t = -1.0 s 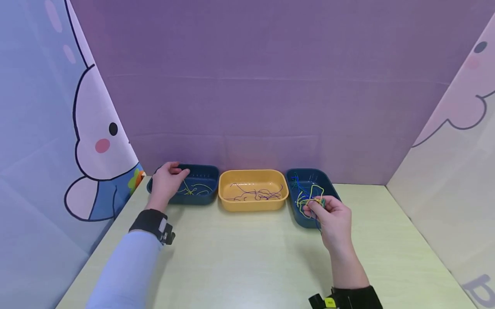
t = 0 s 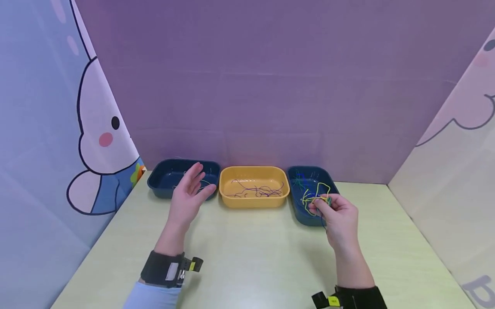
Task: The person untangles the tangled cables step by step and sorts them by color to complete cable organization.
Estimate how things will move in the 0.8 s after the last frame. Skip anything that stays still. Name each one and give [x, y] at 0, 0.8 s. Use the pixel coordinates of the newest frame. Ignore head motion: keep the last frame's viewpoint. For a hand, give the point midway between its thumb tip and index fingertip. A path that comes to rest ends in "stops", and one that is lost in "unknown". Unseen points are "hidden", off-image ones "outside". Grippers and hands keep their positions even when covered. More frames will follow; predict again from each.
tangled bundle of colored cables: [316, 198] [297, 204]
left hand: [207, 173] [240, 190]
right hand: [309, 197] [291, 205]

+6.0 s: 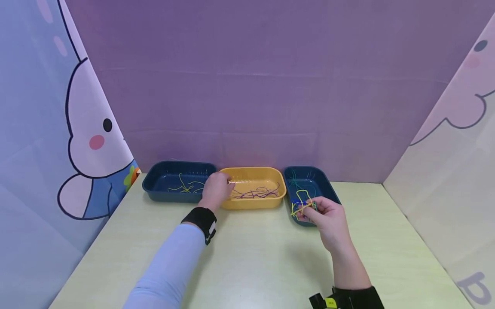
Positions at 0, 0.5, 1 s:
left hand: [232, 180] [236, 169] [226, 175]

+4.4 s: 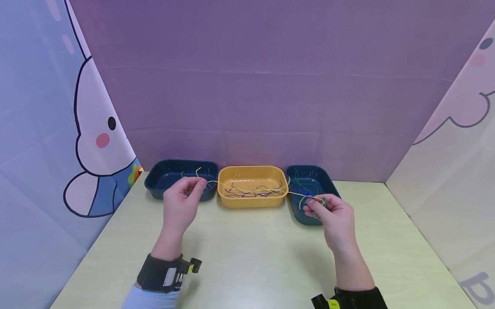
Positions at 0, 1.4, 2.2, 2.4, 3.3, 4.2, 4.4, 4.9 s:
yellow cable: hidden [202, 169] [189, 171] [183, 173] [182, 183] hidden hidden [177, 186]

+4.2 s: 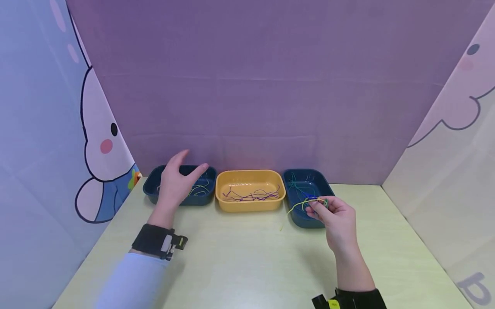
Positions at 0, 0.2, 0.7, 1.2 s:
tangled bundle of colored cables: [312, 203] [313, 203] [311, 203] [302, 207]
blue cable: hidden hidden [311, 199] [299, 205]
left hand: [197, 158] [206, 165] [214, 178] [232, 187]
right hand: [306, 199] [307, 200] [306, 200] [297, 204]

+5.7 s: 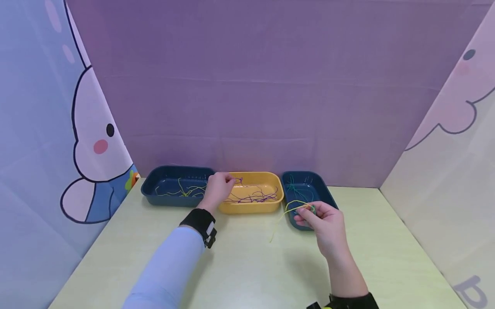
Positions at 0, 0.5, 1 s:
left hand: [234, 179] [233, 181] [233, 169]

